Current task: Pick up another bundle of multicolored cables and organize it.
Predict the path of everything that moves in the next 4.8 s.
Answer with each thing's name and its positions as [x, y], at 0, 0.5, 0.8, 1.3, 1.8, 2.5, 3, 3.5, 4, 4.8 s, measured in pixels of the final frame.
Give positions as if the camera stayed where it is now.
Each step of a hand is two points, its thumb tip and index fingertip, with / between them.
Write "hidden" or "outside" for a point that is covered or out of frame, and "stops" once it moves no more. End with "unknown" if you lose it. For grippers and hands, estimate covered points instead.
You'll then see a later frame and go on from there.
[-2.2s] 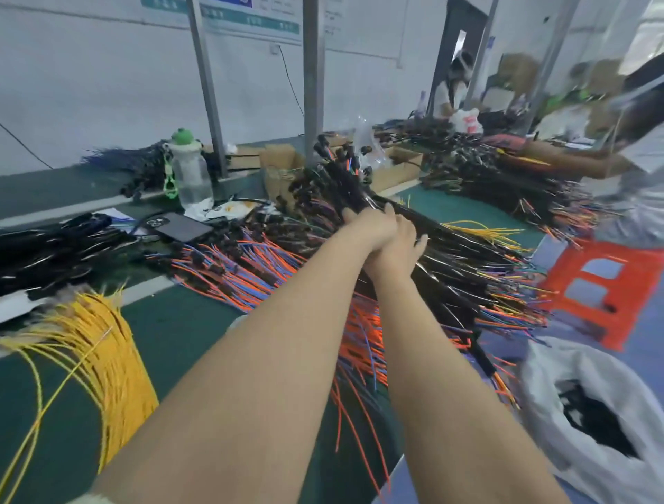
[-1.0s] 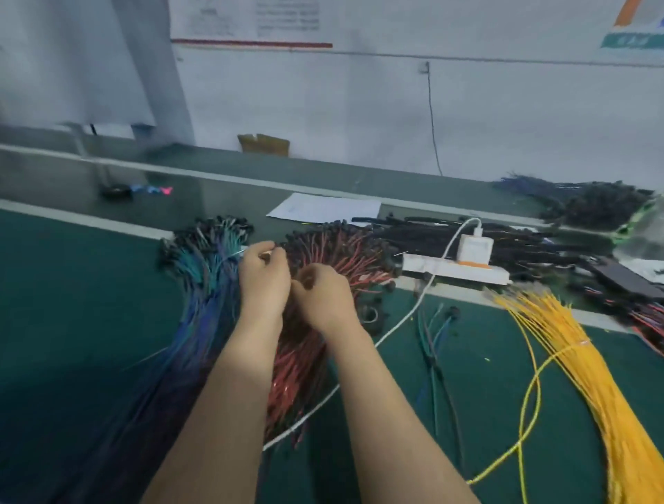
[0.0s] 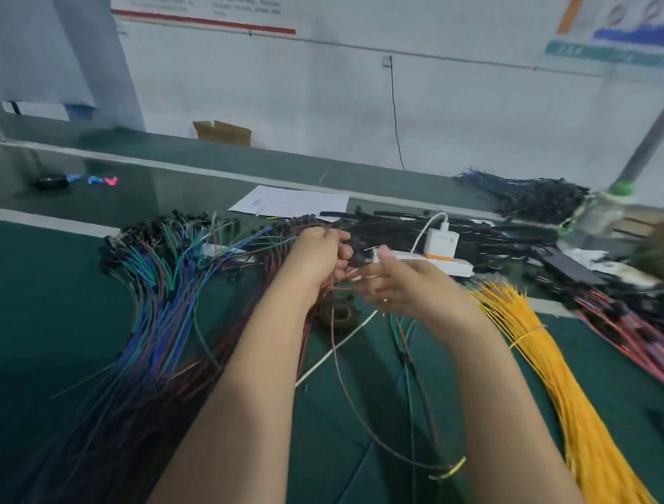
multicolored cable bundle: [322, 281] [437, 291] [433, 323] [509, 371] [470, 379] [436, 359] [522, 369] [445, 388] [444, 391] [443, 393]
left hand: [331, 235]/[348, 238] [432, 263]/[417, 271] [416, 320]/[396, 353] [530, 338]/[517, 354] [458, 333]/[468, 345] [449, 280]/[465, 288] [445, 321]/[434, 313] [476, 338]/[492, 359] [474, 335]/[493, 353] [473, 343]/[486, 352]
right hand: [372, 251]/[354, 282] [498, 275]/[477, 282] [521, 280]/[502, 285] [542, 303]/[522, 306] [487, 315]/[490, 320] [488, 320]/[480, 316] [532, 294]/[522, 288] [482, 319]/[480, 341] [498, 312]/[484, 327] [490, 318]/[481, 335]

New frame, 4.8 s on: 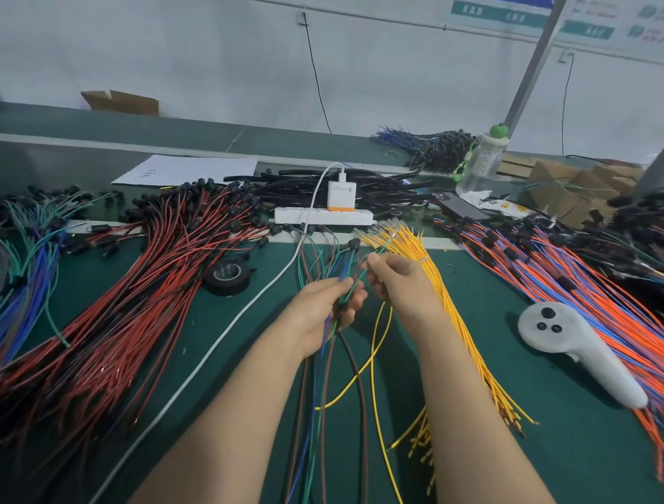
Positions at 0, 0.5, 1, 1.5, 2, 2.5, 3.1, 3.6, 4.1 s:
multicolored cable bundle: [330, 330] [335, 333] [334, 333] [326, 333] [330, 335] [335, 339] [334, 343] [341, 337] [345, 342]
left hand: [354, 279]/[364, 285] [358, 281]/[369, 291] [358, 276]/[373, 289] [354, 274]/[360, 282] [353, 277]/[357, 282] [364, 282]/[366, 288] [361, 283]/[362, 287] [355, 279]/[357, 286] [374, 290]/[366, 292]
right hand: [369, 254]/[361, 271] [370, 255]/[378, 259] [367, 265]/[371, 282] [367, 265]/[374, 277] [369, 266]/[370, 279] [366, 260]/[366, 278] [369, 273]/[375, 278] [372, 270]/[372, 281] [363, 270]/[369, 293]

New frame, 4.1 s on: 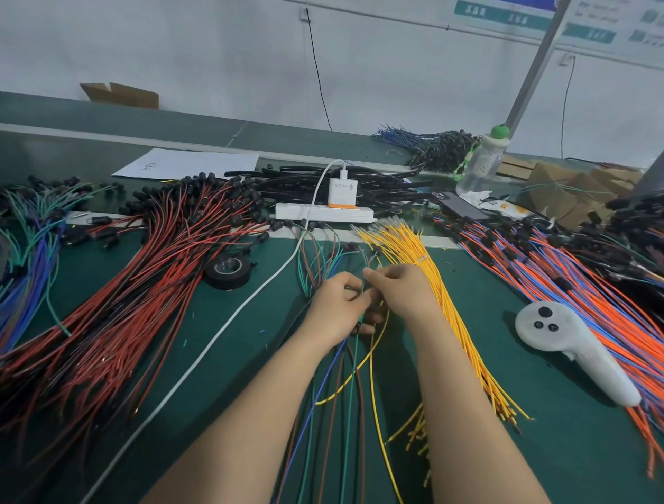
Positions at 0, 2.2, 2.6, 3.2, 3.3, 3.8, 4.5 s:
multicolored cable bundle: [344, 338] hidden [317, 327] [321, 333] [308, 331] [305, 338] [346, 306]
right hand: [363, 267]/[368, 290] [280, 197]/[254, 207] [328, 123]/[313, 130] [337, 249]/[330, 265] [340, 242]/[337, 256] [387, 293]/[391, 287] [364, 220]/[355, 224]

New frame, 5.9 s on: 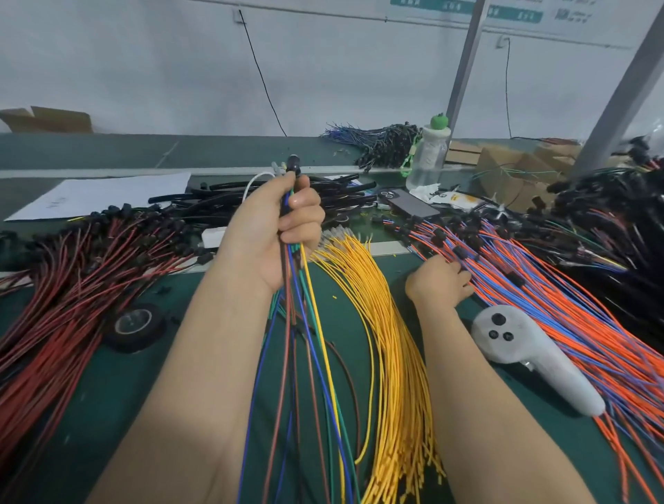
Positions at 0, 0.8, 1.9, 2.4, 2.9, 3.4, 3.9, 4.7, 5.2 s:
multicolored cable bundle: [301, 307] [286, 305] [291, 288] [243, 306] [310, 277] [353, 285] [398, 249] [413, 241] [455, 239]
loose green, blue and brown wires: [316, 405] [316, 405] [316, 405] [316, 405] [316, 405] [316, 405] [316, 405] [275, 403] [343, 376]
left hand: [301, 174]/[305, 184] [285, 182]/[289, 191] [257, 207]/[267, 199] [198, 188]/[198, 189] [303, 259]/[318, 318] [298, 299]/[309, 327] [268, 286]/[289, 297] [262, 337]/[242, 321] [320, 300]/[331, 294]
right hand: [423, 276]/[440, 266] [424, 280]/[437, 271] [271, 214]/[249, 207] [214, 242]/[219, 291] [393, 135]/[372, 166] [409, 209]/[392, 240] [377, 218]/[359, 249] [380, 232]/[355, 263] [429, 223]/[404, 252]

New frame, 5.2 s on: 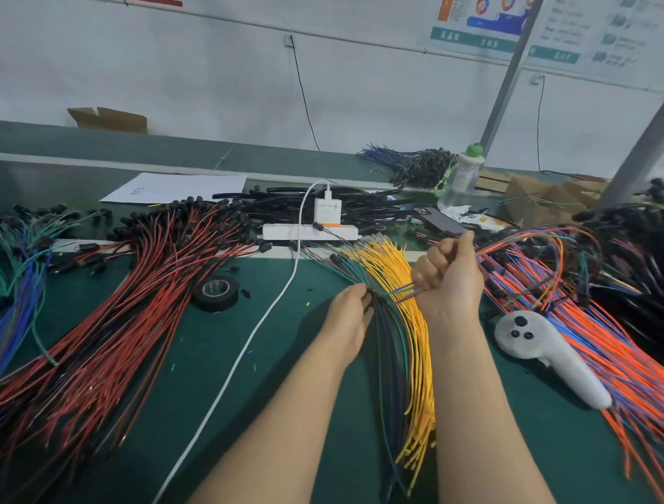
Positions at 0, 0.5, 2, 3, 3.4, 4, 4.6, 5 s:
multicolored cable bundle: [490, 244] [453, 239] [485, 278] [482, 272] [472, 268] [472, 259] [449, 232] [425, 218]
loose green, blue and brown wires: [386, 348] [379, 365] stops
left hand: [365, 289]/[376, 285] [352, 259]/[368, 257] [364, 288]/[377, 306] [336, 270]/[354, 279] [351, 270]/[368, 279] [379, 268]/[379, 262] [339, 225]/[345, 230] [335, 207]/[339, 206]
right hand: [468, 231]/[447, 251] [406, 235]/[389, 259] [451, 256]/[431, 267] [439, 251]/[419, 267] [411, 252]/[390, 280] [398, 235]/[351, 242] [401, 218]/[387, 218] [352, 212]/[348, 210]

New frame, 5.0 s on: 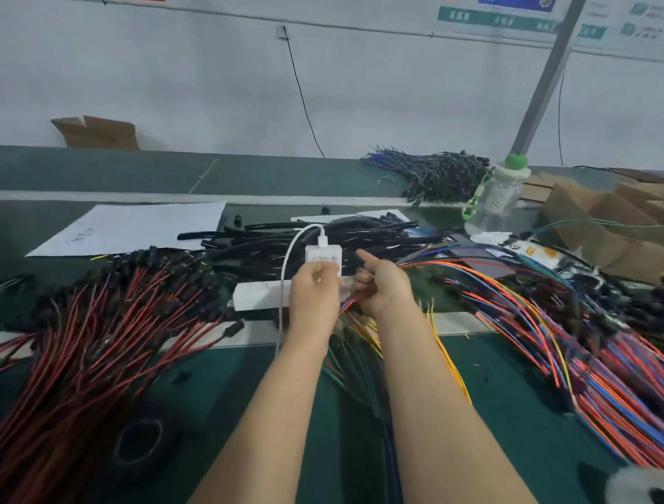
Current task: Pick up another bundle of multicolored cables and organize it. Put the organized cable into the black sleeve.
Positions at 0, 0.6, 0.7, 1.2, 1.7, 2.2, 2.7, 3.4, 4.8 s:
multicolored cable bundle: [462, 270] [620, 333] outside [636, 473] [561, 420] [627, 461] outside outside outside
black sleeve: hidden [440, 238] [429, 256] [185, 462] [152, 487] outside outside outside outside
left hand: [333, 265]/[339, 265] [386, 291]/[392, 293] [419, 321]/[422, 324] [352, 429]/[370, 422] [343, 432]/[355, 430] [347, 442]/[346, 446] [387, 479]/[389, 497] [390, 493]/[388, 481] [390, 494]/[397, 459]
right hand: [358, 262]/[353, 255] [522, 290]/[522, 266] [554, 330]/[556, 303] [428, 447]/[422, 432] [357, 421]/[367, 439] [499, 390]/[495, 452] [621, 444]/[601, 489] [626, 437]/[592, 482] [656, 444]/[615, 493]

